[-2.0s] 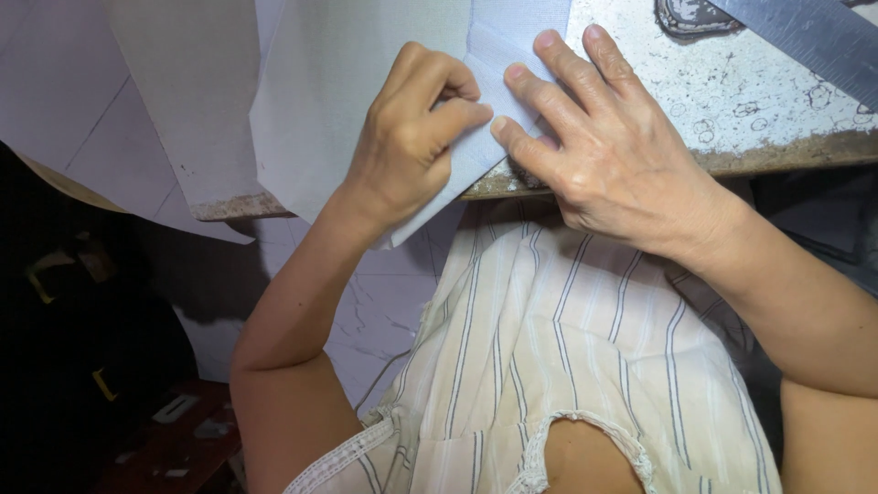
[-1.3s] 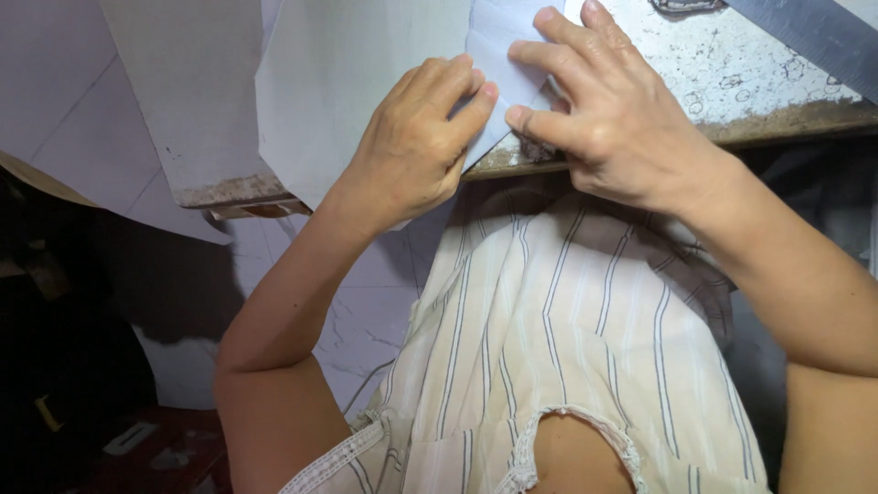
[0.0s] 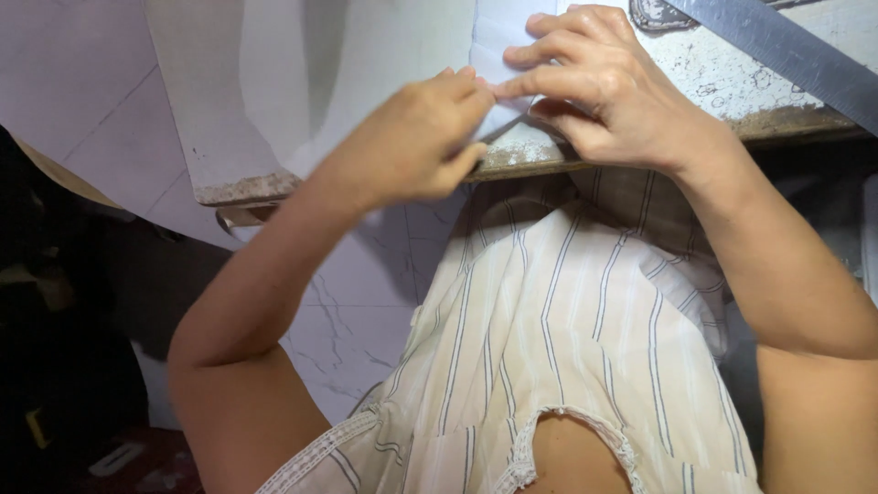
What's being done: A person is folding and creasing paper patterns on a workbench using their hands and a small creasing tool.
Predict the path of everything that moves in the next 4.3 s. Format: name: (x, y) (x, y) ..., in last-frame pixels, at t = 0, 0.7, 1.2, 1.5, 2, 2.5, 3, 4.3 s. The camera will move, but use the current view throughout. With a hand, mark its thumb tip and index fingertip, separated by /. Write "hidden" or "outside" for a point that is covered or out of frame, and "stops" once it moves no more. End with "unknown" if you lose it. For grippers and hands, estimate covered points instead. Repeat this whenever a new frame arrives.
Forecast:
white paper pattern with pleated edge: (377, 62) (355, 93) (358, 93) (360, 90) (354, 82) (351, 84) (348, 92) (335, 88)
left hand: (484, 148)/(484, 121) (487, 93)/(465, 69) (491, 90)/(467, 48) (488, 91)/(464, 44) (476, 86)/(459, 72) (464, 82)/(457, 75) (463, 82)/(461, 81) (470, 79)/(459, 66)
right hand: (529, 110)/(501, 94) (528, 119)/(510, 114) (551, 113)/(505, 106) (566, 95)/(547, 87) (572, 113)/(532, 85) (556, 134)/(513, 109) (514, 115)/(522, 120) (531, 129)/(486, 105)

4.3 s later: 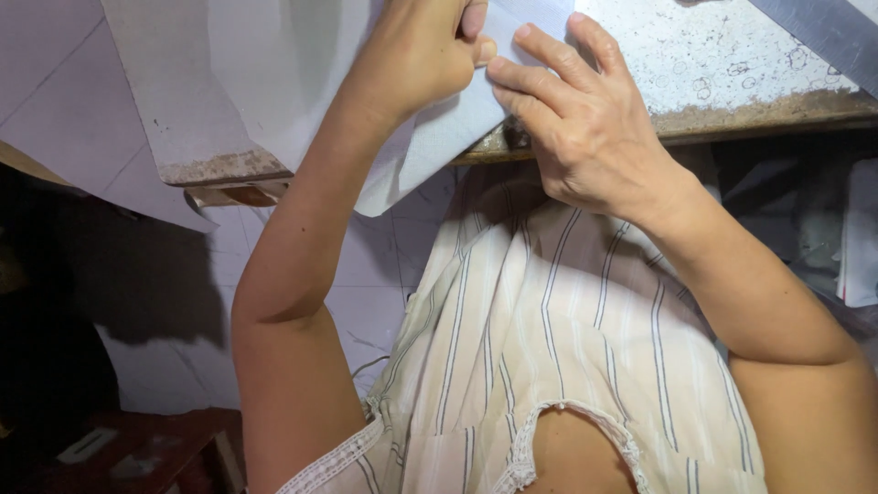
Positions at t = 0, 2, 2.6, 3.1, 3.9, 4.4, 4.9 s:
white paper pattern with pleated edge: (322, 58) (360, 35) (349, 36) (368, 40) (369, 38) (372, 31) (375, 39)
steel ruler: (827, 30) (867, 100) (831, 113) (811, 105) outside (773, 155) (759, 180)
left hand: (473, 52)/(463, 36) (439, 82)/(494, 76) (463, 79)/(477, 74) (476, 83)/(500, 76) (465, 87)/(483, 99) (470, 97)/(476, 100) (480, 102)/(477, 106)
right hand: (543, 111)/(496, 83) outside (648, 130)/(586, 69) (591, 96)/(535, 40) (617, 126)/(581, 69) (569, 100)/(522, 39) (558, 99)/(521, 33)

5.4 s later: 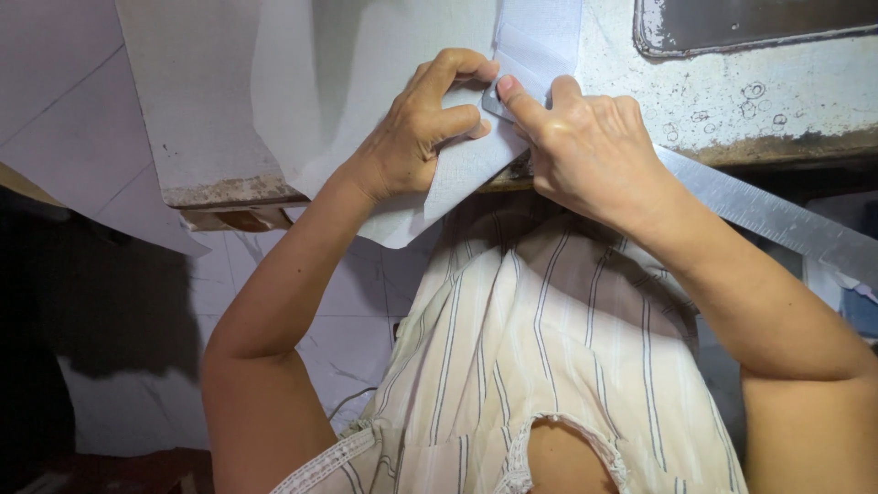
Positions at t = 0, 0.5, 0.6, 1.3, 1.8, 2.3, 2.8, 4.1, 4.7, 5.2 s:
white paper pattern with pleated edge: (381, 71) (382, 82) (384, 83) (389, 60) (403, 50) (401, 40) (404, 40) (371, 32) (372, 22) (371, 20)
steel ruler: (734, 202) (848, 154) (845, 132) (745, 45) stops
left hand: (476, 131)/(474, 137) (478, 117)/(478, 116) (464, 116)/(481, 113) (474, 111)/(474, 80) (496, 112)/(513, 70) (497, 90)/(503, 96) (489, 100)/(492, 89) (480, 72)/(481, 73) (482, 76)/(473, 72) (482, 76)/(468, 75)
right hand: (550, 134)/(506, 76) (641, 101)/(619, 60) (655, 51)/(654, 37) (559, 109)/(539, 94) (567, 111)/(543, 98) (587, 125)/(542, 90) (579, 127)/(535, 103) (565, 160)/(512, 103) (561, 153)/(516, 98) (559, 140)/(515, 96)

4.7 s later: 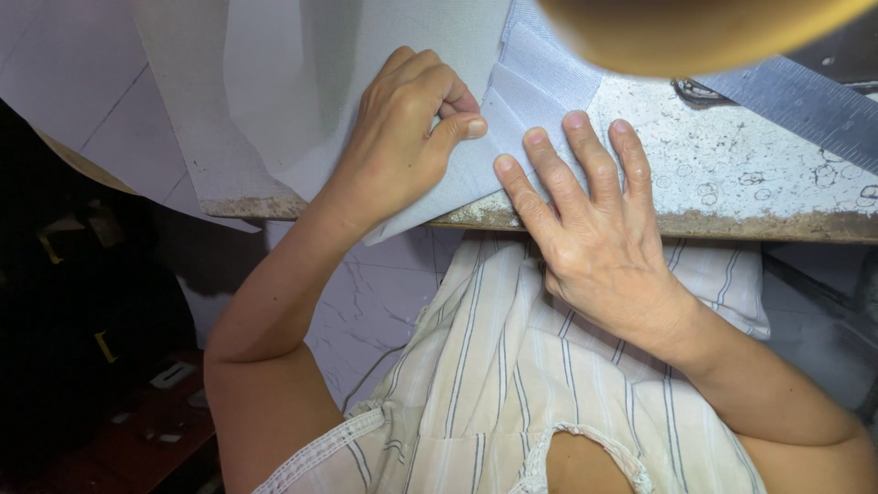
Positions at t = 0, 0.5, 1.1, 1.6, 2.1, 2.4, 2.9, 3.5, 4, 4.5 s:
white paper pattern with pleated edge: (346, 80) (344, 78) (316, 76) (426, 166) (425, 177) (421, 188) (399, 176) (391, 168) (335, 147) (333, 146)
left hand: (477, 121)/(465, 120) (480, 118)/(462, 119) (484, 122)/(451, 109) (482, 108)/(456, 88) (480, 112)/(459, 113) (486, 142)/(466, 120) (474, 128)/(458, 118) (472, 128)/(454, 118) (489, 133)/(457, 117) (483, 126)/(458, 112)
right hand: (562, 214)/(506, 160) (557, 205)/(505, 159) (570, 215)/(510, 153) (548, 164)/(497, 148) (533, 162)/(501, 161) (538, 160)/(493, 166) (506, 150)/(495, 148) (510, 140)/(493, 141) (534, 155)/(501, 169) (516, 173)/(499, 171)

